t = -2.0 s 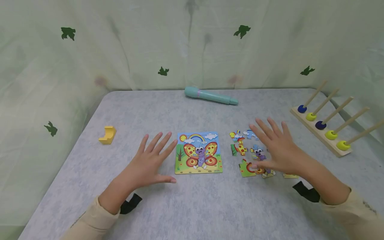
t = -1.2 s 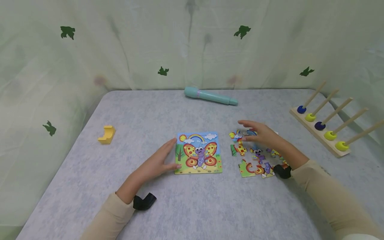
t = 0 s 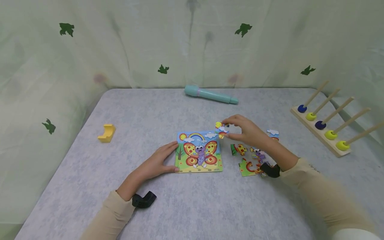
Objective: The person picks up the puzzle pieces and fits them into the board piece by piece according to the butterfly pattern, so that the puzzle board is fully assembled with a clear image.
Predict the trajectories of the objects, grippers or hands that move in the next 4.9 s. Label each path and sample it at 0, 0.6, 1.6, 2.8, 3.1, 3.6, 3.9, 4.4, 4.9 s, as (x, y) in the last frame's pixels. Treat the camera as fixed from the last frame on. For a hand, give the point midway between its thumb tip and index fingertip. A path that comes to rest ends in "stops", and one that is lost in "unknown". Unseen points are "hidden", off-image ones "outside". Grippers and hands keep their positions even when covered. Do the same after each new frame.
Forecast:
sun puzzle piece: (221, 129) (188, 140) (186, 137) stops
rainbow puzzle piece: (251, 134) (251, 134) (251, 134) (251, 134) (251, 134) (252, 133) (251, 132) (224, 126) (197, 139)
right hand: (218, 130) (185, 143) (181, 139) (243, 121) (247, 125) (249, 132) (248, 133) (223, 129) (196, 138)

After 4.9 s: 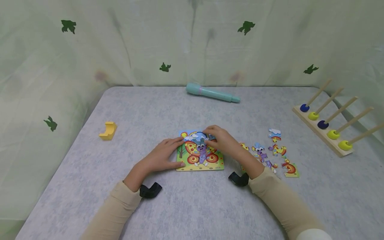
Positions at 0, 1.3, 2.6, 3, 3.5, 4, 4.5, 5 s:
cloud corner puzzle piece: (275, 135) (275, 135) (275, 135) (275, 134) (269, 127) (226, 130) (212, 136) (211, 136)
left hand: (179, 152) (185, 146) (185, 146) (185, 146) (185, 146) (185, 146) (185, 146) (195, 145)
right hand: (197, 137) (196, 135) (267, 130) (267, 134) (260, 128) (218, 130) (204, 139) (203, 140)

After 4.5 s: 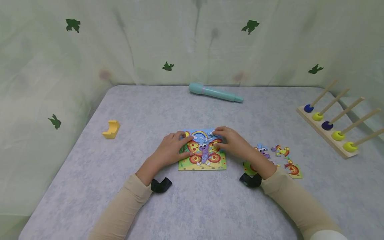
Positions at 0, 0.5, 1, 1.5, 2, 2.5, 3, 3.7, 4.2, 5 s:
tree and wing puzzle piece: (241, 149) (241, 149) (241, 149) (241, 149) (241, 149) (241, 149) (242, 147) (221, 141) (192, 144) (190, 143)
left hand: (188, 145) (197, 144) (201, 148) (180, 150) unknown
right hand: (207, 139) (206, 139) (204, 140) (204, 141) (218, 132) (237, 140) (237, 147) (216, 142) (188, 145) (186, 146)

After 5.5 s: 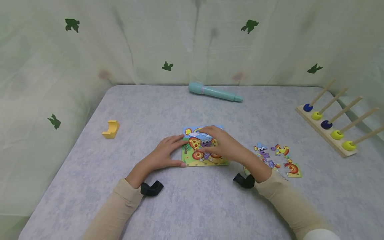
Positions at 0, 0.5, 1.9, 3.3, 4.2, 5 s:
butterfly face puzzle piece: (262, 150) hidden (262, 149) (206, 144) stops
right hand: (194, 140) (240, 136) (257, 147) (200, 143) (201, 143) (259, 137)

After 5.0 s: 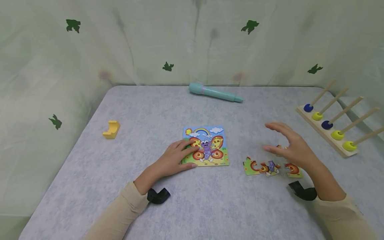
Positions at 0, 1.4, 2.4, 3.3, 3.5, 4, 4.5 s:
yellow wing puzzle piece: hidden (283, 151) (222, 143) (217, 142) stops
right hand: (259, 138) (272, 150) (213, 144) (206, 145) stops

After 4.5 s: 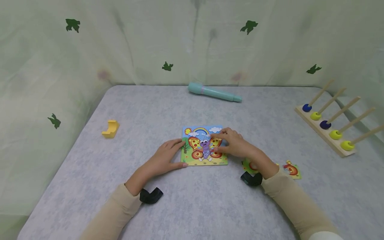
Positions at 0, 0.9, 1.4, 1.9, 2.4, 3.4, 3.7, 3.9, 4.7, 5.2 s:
green grass corner puzzle piece: (249, 167) (249, 167) (249, 165) (246, 162) (211, 150) (192, 155) stops
right hand: (206, 142) (242, 158) (244, 163) (240, 161) (207, 149) (186, 151) (187, 152) (191, 150) (254, 154) (260, 165)

